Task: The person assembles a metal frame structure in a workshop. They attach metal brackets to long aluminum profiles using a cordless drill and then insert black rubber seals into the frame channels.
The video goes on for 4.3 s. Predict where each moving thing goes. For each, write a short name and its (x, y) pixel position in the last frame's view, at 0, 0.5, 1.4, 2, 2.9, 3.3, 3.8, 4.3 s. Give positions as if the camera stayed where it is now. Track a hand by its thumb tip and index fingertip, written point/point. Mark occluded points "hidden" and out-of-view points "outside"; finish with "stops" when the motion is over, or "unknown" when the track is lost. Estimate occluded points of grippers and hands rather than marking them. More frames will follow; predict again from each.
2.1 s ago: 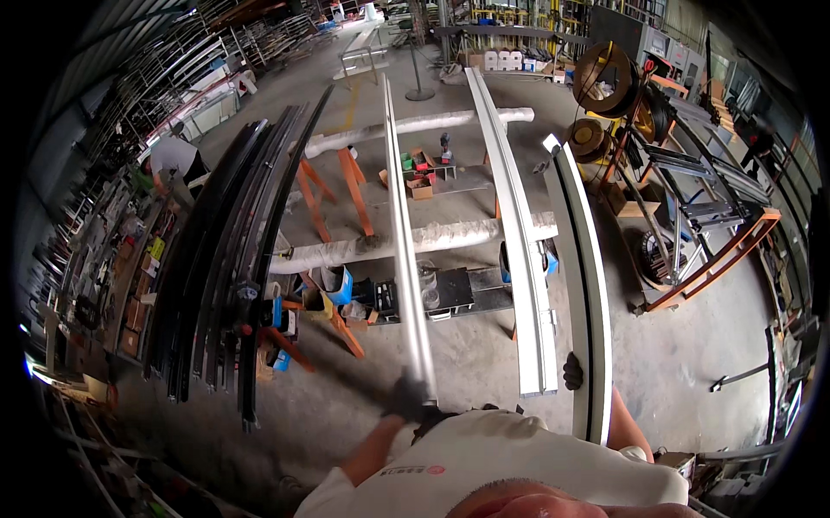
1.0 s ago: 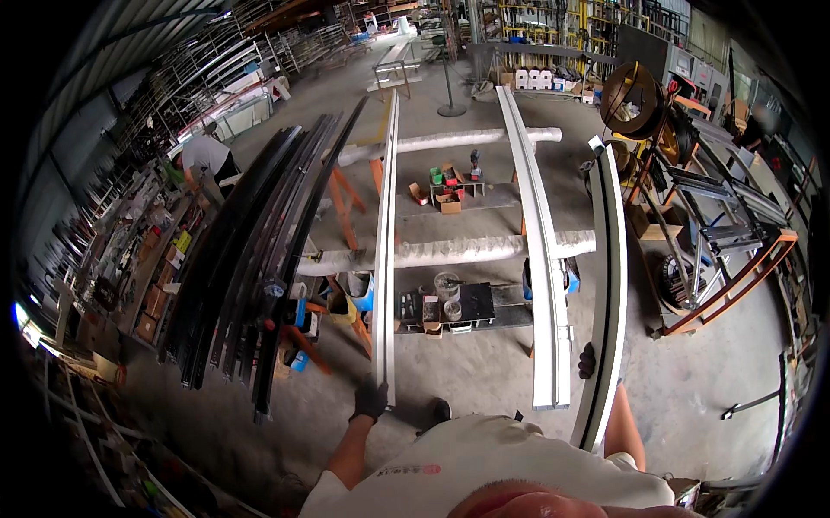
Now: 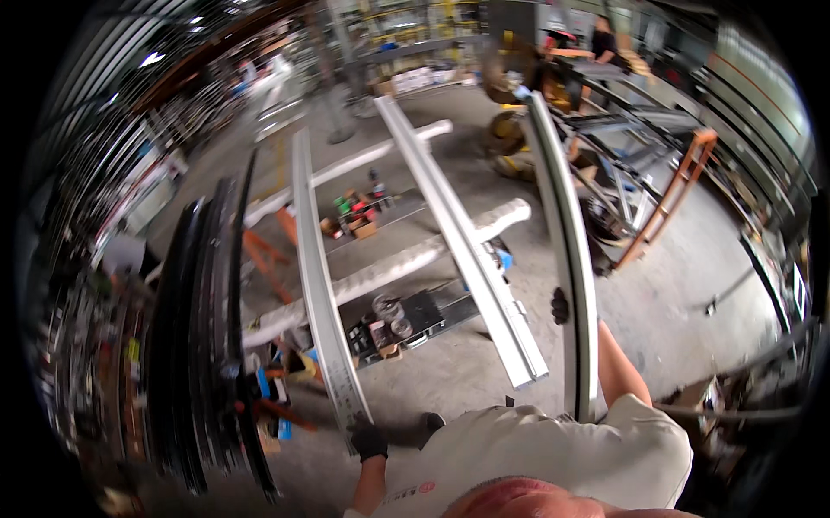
long white aluminum profile with several lines of handwriting: (315, 278) (317, 260) (326, 273) stops
long white aluminum profile with latch fittings: (460, 233) (460, 233) (460, 233) (460, 233) (466, 237) (463, 233) (480, 255) (486, 264)
short white aluminum profile with corner brackets: (575, 253) (560, 214) (519, 249) (466, 274) (421, 349) (430, 379) (449, 406) (446, 418)
left hand: (375, 426)/(356, 414) (365, 373)/(358, 368) (499, 277)/(484, 267) (437, 297)/(435, 273) (364, 386)/(360, 370) (380, 414)/(370, 402) (380, 431)/(374, 415) (372, 436)/(376, 420)
right hand: (569, 287)/(564, 298) (557, 223)/(545, 240) (476, 289)/(471, 286) (467, 293)/(440, 295) (526, 369)/(531, 372) (524, 371)/(532, 367) (529, 373)/(535, 368) (531, 377)/(530, 369)

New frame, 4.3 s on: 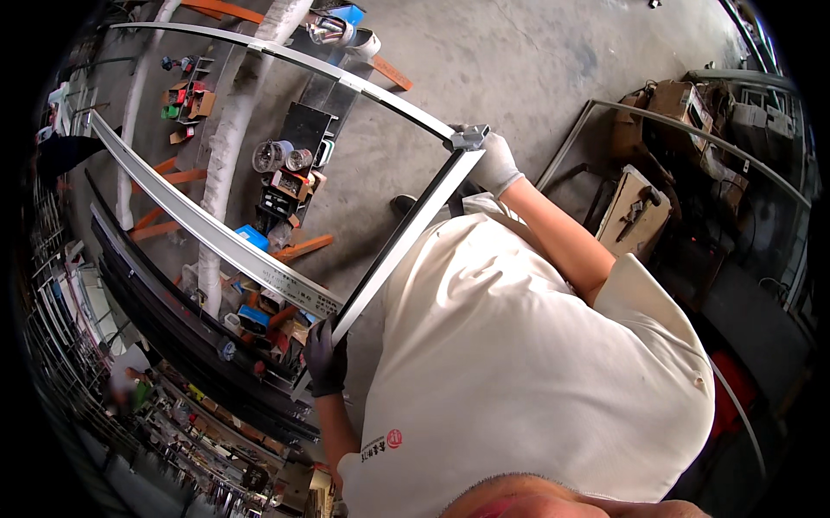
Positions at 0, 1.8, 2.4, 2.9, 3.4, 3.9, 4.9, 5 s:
long white aluminum profile with latch fittings: (298, 58) (284, 72) (247, 77) stops
short white aluminum profile with corner brackets: (393, 253) (400, 257) (394, 253) (420, 261) (418, 267) (418, 258) (358, 182) (402, 155)
left hand: (342, 333)/(331, 316) (343, 336)/(333, 321) (333, 338)/(318, 326) (335, 341)/(323, 330) (323, 345)/(311, 333) (333, 338)/(328, 317) (444, 142)/(426, 138) (500, 129)/(460, 124)
right hand: (458, 148)/(450, 137) (440, 167)/(447, 162) (427, 187)/(422, 172) (503, 141)/(478, 160) (503, 141)/(469, 155) (537, 108)/(479, 115) (531, 81)/(483, 85) (543, 80)/(499, 80)

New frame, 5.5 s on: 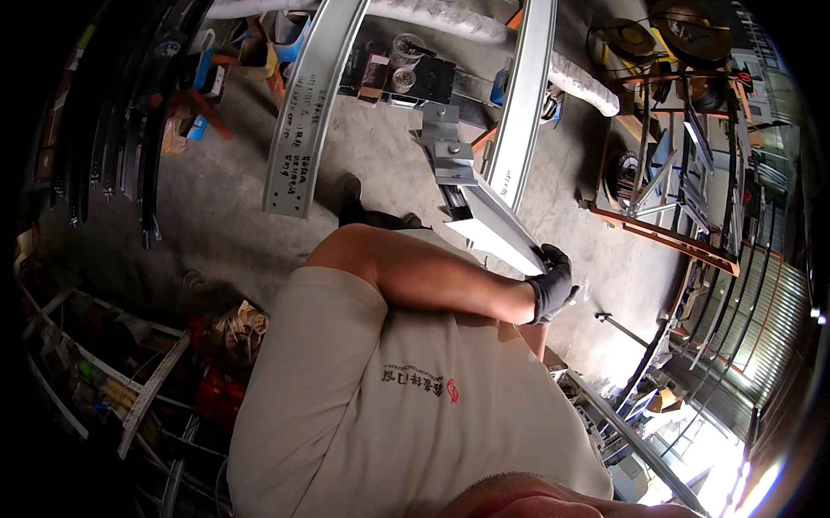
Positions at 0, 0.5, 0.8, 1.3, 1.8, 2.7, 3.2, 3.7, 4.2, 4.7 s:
long white aluminum profile with several lines of handwriting: (327, 45) (327, 45) (327, 45) (299, 104) (290, 121) outside stops
short white aluminum profile with corner brackets: (495, 227) (419, 222) (390, 225) (419, 234) (427, 235) (330, 139) (336, 109) (333, 112) (237, 197) (108, 256)
left hand: (563, 294)/(546, 264) (509, 262)/(505, 248) (501, 271)/(506, 259) (257, 209)/(266, 223) (270, 215)/(282, 223) (291, 130)/(281, 116) (290, 109)/(284, 93) (277, 125)/(272, 107) (219, 255)/(202, 244) (162, 272)/(156, 264)
right hand: (577, 305)/(559, 281) (565, 263)/(550, 246) (566, 240)/(547, 223) (565, 232)/(548, 214) (565, 231)/(551, 212) (510, 170)/(502, 161) (504, 173)/(493, 164) (503, 170)/(495, 163) (441, 113)/(423, 104) (284, 104)/(274, 98)

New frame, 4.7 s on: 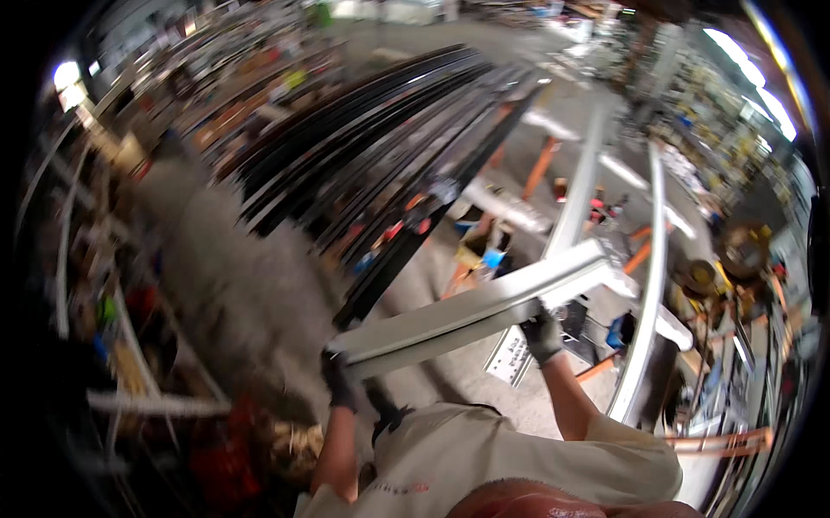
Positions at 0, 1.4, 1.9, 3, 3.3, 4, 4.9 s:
short white aluminum profile with corner brackets: (473, 315) (371, 190) (373, 193) (375, 176) stops
cordless drill: (431, 205) (431, 205) (431, 205) (431, 205) (431, 205) (431, 205) (368, 350)
left hand: (341, 355)/(335, 343) (289, 243)/(283, 240) (293, 234)/(284, 232) (293, 367)/(296, 369) (319, 449)/(322, 449) (304, 402)/(308, 401) (351, 330)/(359, 323)
right hand: (541, 304)/(532, 296) (434, 160)/(438, 158) (443, 166)/(447, 174) (461, 199)/(459, 192) (432, 259)/(430, 267) (431, 233)/(427, 214) (364, 362)/(368, 343)

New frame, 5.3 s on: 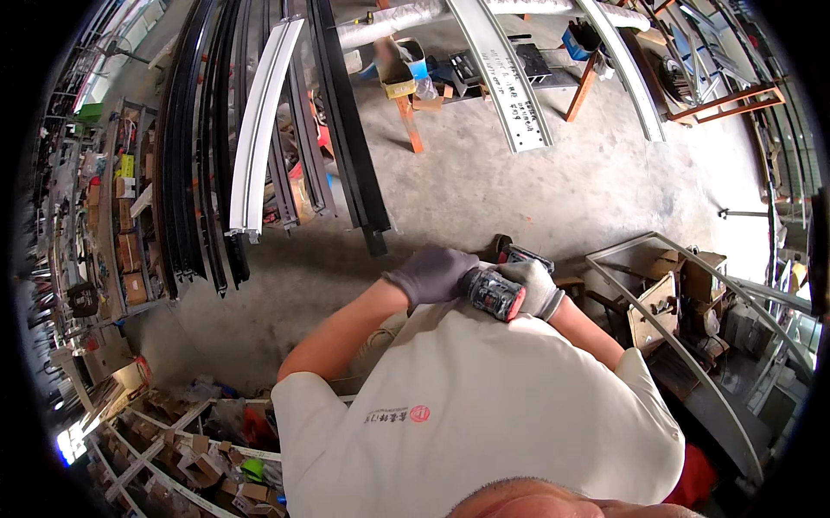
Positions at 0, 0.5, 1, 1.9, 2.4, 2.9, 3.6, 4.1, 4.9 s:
cordless drill: (499, 287) (574, 273) (600, 252) (590, 161) (586, 134) (586, 136) (584, 152) (576, 169) (576, 176)
short screwdriver bit: hidden hidden hidden (510, 84) (452, 62) (453, 126) hidden hidden hidden
left hand: (469, 283)/(466, 273) (538, 286)/(535, 280) (574, 257)/(571, 250) (511, 81)/(511, 87) (429, 52)/(436, 46) (443, 110)/(439, 112) (476, 76)/(467, 75) (479, 79)/(473, 81) (469, 76)/(466, 79)
right hand: (496, 289)/(488, 283) (568, 278)/(566, 267) (592, 270)/(591, 250) (569, 181)/(570, 170) (571, 154)/(573, 146) (572, 155)/(574, 148) (574, 162)/(577, 158) (572, 172)/(575, 170) (572, 178)/(575, 175)

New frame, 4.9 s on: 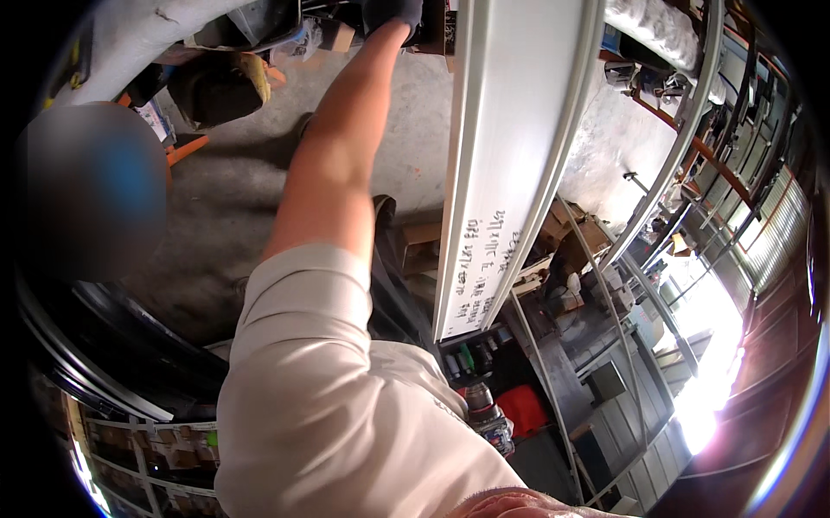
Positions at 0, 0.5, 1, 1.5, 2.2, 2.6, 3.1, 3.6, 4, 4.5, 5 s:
cordless drill: (486, 421) (520, 384) (533, 396) (527, 408) (518, 400) (462, 432) (414, 463) (396, 460) (412, 469) (454, 488) (459, 483)
long twist drill bit: hidden hidden (515, 404) (511, 435) (440, 458) (395, 468) (343, 487) (321, 504) outside outside outside
left hand: (401, 2)/outside (353, 142)/(371, 138) (504, 408)/(508, 405) (505, 437)/(509, 437) (508, 449)/(513, 450) (449, 459)/(449, 456) (391, 475)/(396, 473) (376, 490)/(381, 493) outside outside outside
right hand: (487, 385)/(493, 366) (500, 371)/(504, 353) (520, 400)/(526, 384) (515, 411)/(522, 402) (509, 399)/(509, 390) (464, 435)/(453, 426) (401, 462)/(402, 468) (382, 464)/(375, 466) (394, 472)/(390, 471) (436, 493)/(430, 486) (444, 493)/(436, 478)

